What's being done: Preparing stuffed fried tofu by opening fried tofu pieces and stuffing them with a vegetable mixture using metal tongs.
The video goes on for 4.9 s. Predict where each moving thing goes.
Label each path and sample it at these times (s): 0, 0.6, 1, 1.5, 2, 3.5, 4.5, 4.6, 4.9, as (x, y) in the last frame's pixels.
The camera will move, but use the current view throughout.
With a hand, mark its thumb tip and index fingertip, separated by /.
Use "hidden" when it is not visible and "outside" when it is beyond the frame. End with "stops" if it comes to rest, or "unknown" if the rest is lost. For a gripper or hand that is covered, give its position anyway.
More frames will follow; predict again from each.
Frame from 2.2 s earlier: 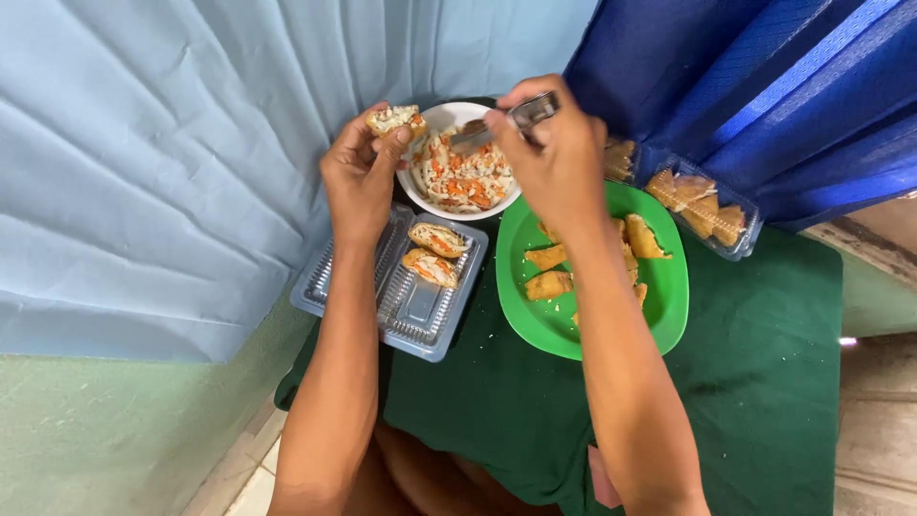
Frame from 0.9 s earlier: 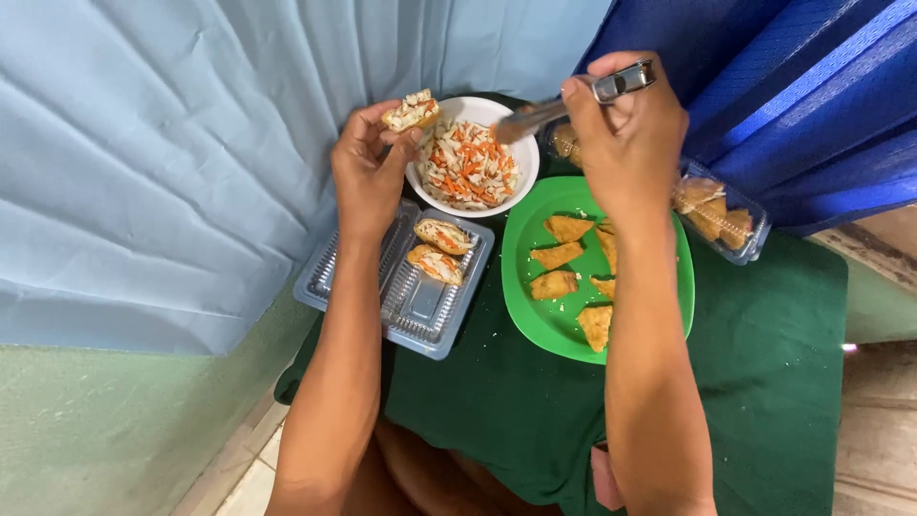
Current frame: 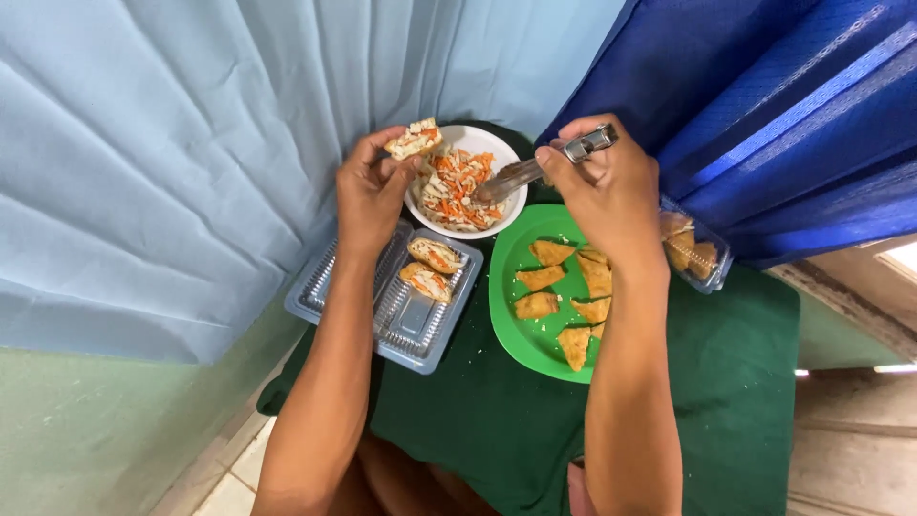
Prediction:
metal tongs: (545, 163) (578, 146) (546, 156) (540, 158) (562, 160) (559, 150) (555, 142) (561, 141) (589, 133)
right hand: (541, 156)/(563, 139) (596, 127)/(613, 126) (550, 146)/(569, 138) (543, 147)/(558, 138) (576, 143)/(593, 140) (576, 130)/(592, 128) (576, 123)/(592, 124) (583, 121)/(601, 120) (641, 111)/(647, 111)

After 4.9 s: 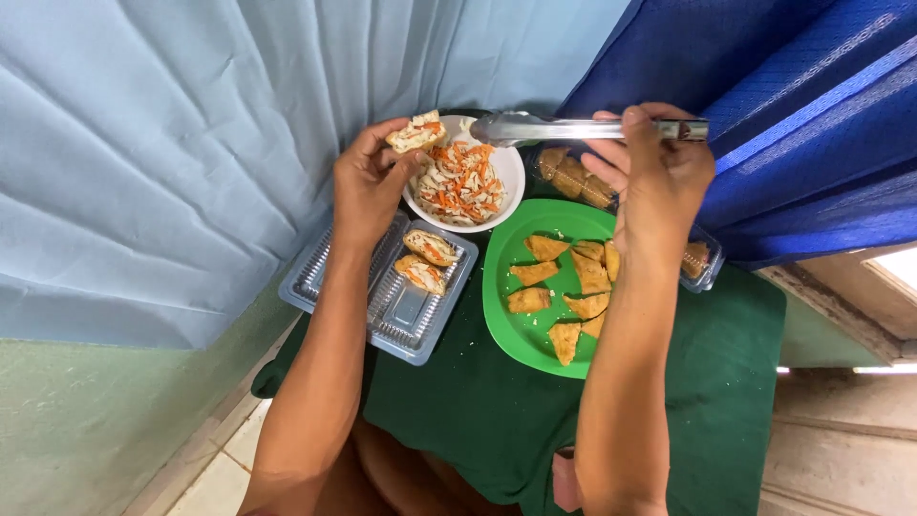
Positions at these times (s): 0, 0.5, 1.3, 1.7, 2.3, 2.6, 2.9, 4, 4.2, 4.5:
metal tongs: (587, 129) (570, 131) (584, 136) (594, 141) (593, 139) (583, 146) (596, 141) (562, 143) (576, 142) (594, 140)
stuffed fried tofu piece: (417, 133) (439, 158) (439, 160) (437, 155) (439, 159) (443, 168) (446, 167) (415, 139) (421, 143) (437, 158)
left hand: (423, 155)/(408, 121) (436, 182)/(425, 134) (438, 184)/(424, 133) (434, 180)/(422, 133) (439, 180)/(427, 131) (444, 187)/(431, 126) (443, 187)/(430, 128) (421, 161)/(400, 119) (424, 163)/(404, 119) (436, 176)/(418, 121)
right hand: (641, 109)/(646, 108) (625, 112)/(637, 109) (640, 117)/(651, 113) (651, 120)/(658, 117) (656, 119)/(660, 120) (639, 122)/(646, 121) (659, 119)/(663, 121) (607, 124)/(620, 116) (629, 124)/(641, 117) (656, 120)/(668, 113)

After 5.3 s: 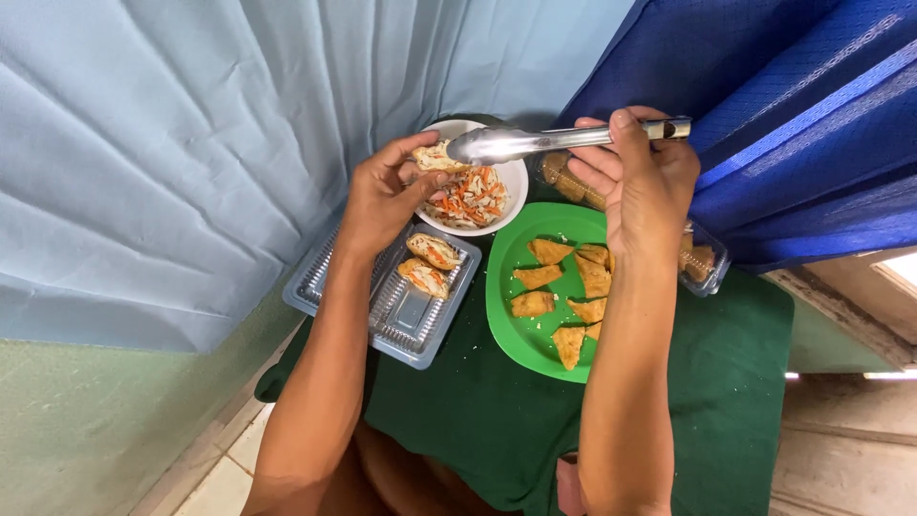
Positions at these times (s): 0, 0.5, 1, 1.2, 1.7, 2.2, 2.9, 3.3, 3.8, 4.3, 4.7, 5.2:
metal tongs: (567, 138) (562, 146) (574, 140) (600, 131) (571, 151) (579, 142) (575, 149) (560, 148) (612, 134) (585, 139) (591, 138) (544, 139)
stuffed fried tofu piece: (440, 156) (446, 163) (445, 159) (443, 146) (425, 136) (425, 136) (428, 136) (427, 135) (441, 149) (456, 166) (457, 169) (444, 159)
left hand: (443, 179)/(433, 132) (447, 180)/(440, 144) (446, 180)/(437, 142) (441, 166)/(429, 128) (427, 157)/(413, 126) (427, 158)/(413, 126) (429, 162)/(420, 128) (430, 161)/(420, 128) (435, 170)/(426, 123) (447, 184)/(450, 137) (445, 187)/(451, 140) (442, 177)/(436, 136)
right hand: (628, 114)/(635, 115) (610, 118)/(620, 121) (631, 112)/(636, 118) (670, 106)/(666, 114) (590, 126)/(610, 126) (610, 116)/(627, 119) (583, 131)/(603, 127) (558, 135)/(576, 130) (647, 118)/(666, 108) (617, 128)/(647, 105) (631, 126)/(654, 101) (600, 113)/(601, 126)

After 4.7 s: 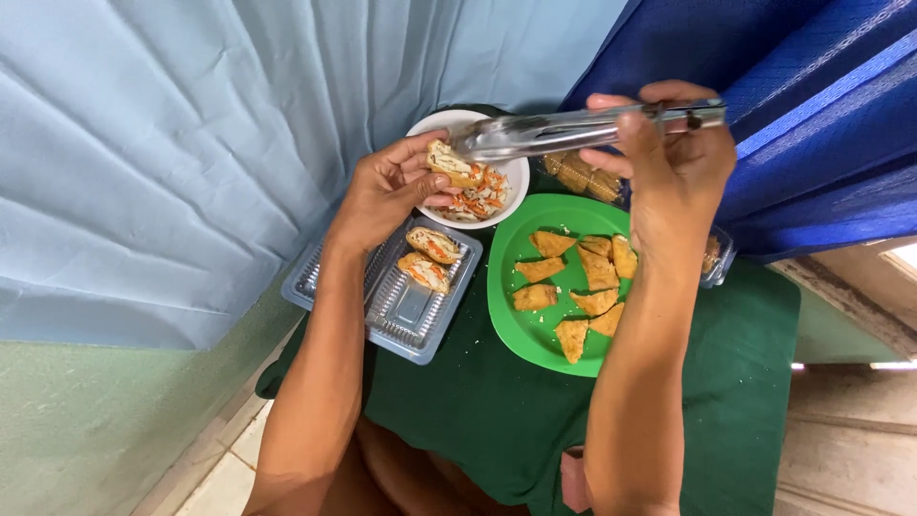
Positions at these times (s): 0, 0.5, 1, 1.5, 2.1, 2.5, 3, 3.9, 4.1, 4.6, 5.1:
metal tongs: (587, 130) (540, 132) (537, 137) (549, 132) (558, 128) (590, 136) (560, 139) (564, 140) (580, 135) (564, 119) (533, 124)
stuffed fried tofu piece: (453, 165) (439, 155) (444, 159) (441, 153) (441, 153) (426, 139) (428, 139) (428, 139) (428, 140) (425, 140) (419, 140)
left hand: (441, 183)/(446, 136) (438, 173)/(431, 131) (444, 174)/(437, 138) (441, 172)/(432, 136) (441, 169)/(431, 132) (428, 158)/(415, 122) (429, 159)/(416, 125) (429, 158)/(417, 125) (429, 158)/(416, 124) (431, 165)/(420, 126) (428, 163)/(412, 126)
right hand: (628, 116)/(651, 90) (597, 105)/(598, 117) (590, 109)/(598, 117) (606, 105)/(613, 114) (614, 99)/(625, 104) (607, 114)/(632, 111) (562, 123)/(583, 116) (562, 124)/(580, 117) (586, 116)/(610, 111) (605, 99)/(622, 91) (559, 107)/(588, 103)

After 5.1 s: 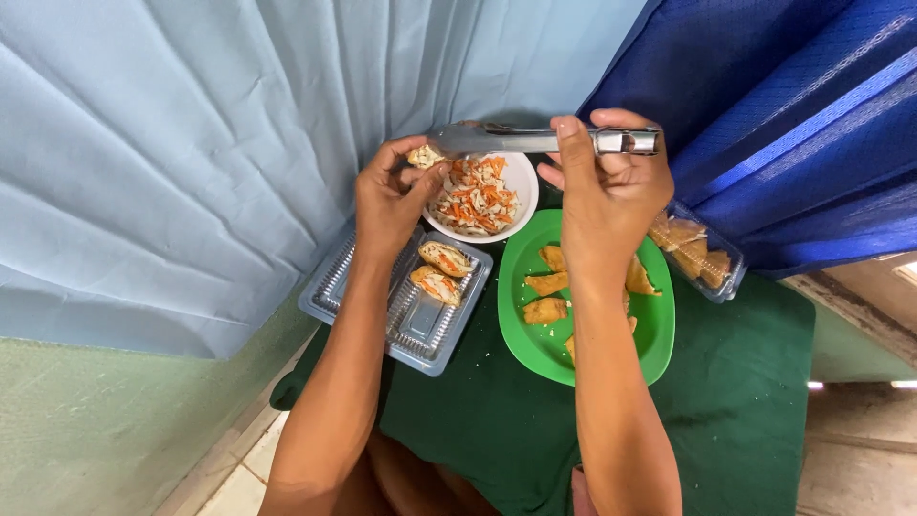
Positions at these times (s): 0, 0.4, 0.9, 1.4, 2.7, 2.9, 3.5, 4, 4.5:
metal tongs: (543, 140) (595, 134) (575, 150) (569, 149) (583, 131) (577, 135) (586, 131) (594, 129) (571, 138)
left hand: (441, 177)/(426, 142) (437, 169)/(425, 138) (435, 165)/(424, 137) (435, 164)/(422, 136) (447, 180)/(432, 147) (449, 181)/(435, 147) (450, 182)/(440, 149) (453, 186)/(443, 152) (452, 184)/(445, 135)
right hand: (568, 125)/(596, 120) (634, 117)/(654, 112) (586, 132)/(609, 130) (583, 132)/(606, 130) (631, 118)/(637, 113) (622, 119)/(634, 113) (633, 118)/(648, 113) (648, 114)/(657, 111) (624, 118)/(631, 111)

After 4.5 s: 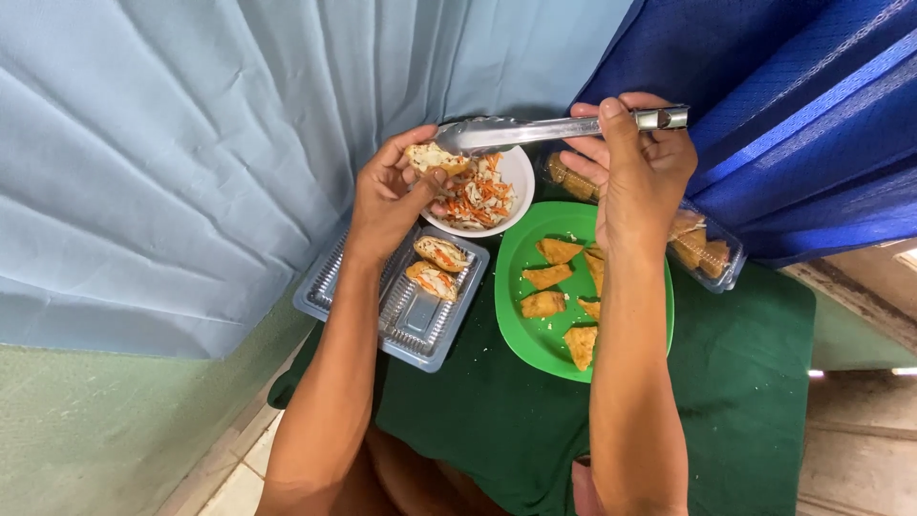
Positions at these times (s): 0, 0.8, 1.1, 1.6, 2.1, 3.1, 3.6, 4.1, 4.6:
metal tongs: (562, 128) (553, 133) (553, 136) (538, 141) (542, 142) (555, 140) (566, 141) (568, 134) (558, 133)
left hand: (443, 177)/(435, 128) (442, 171)/(436, 138) (431, 161)/(437, 137) (438, 167)/(437, 137) (440, 171)/(440, 141) (435, 167)/(438, 142) (432, 163)/(436, 138) (433, 164)/(437, 140) (446, 176)/(440, 140)
right hand: (615, 105)/(622, 99) (610, 106)/(616, 115) (609, 108)/(617, 116) (589, 118)/(592, 134) (587, 112)/(595, 120) (613, 110)/(613, 125) (622, 107)/(631, 108) (621, 102)/(638, 101) (619, 100)/(624, 109)

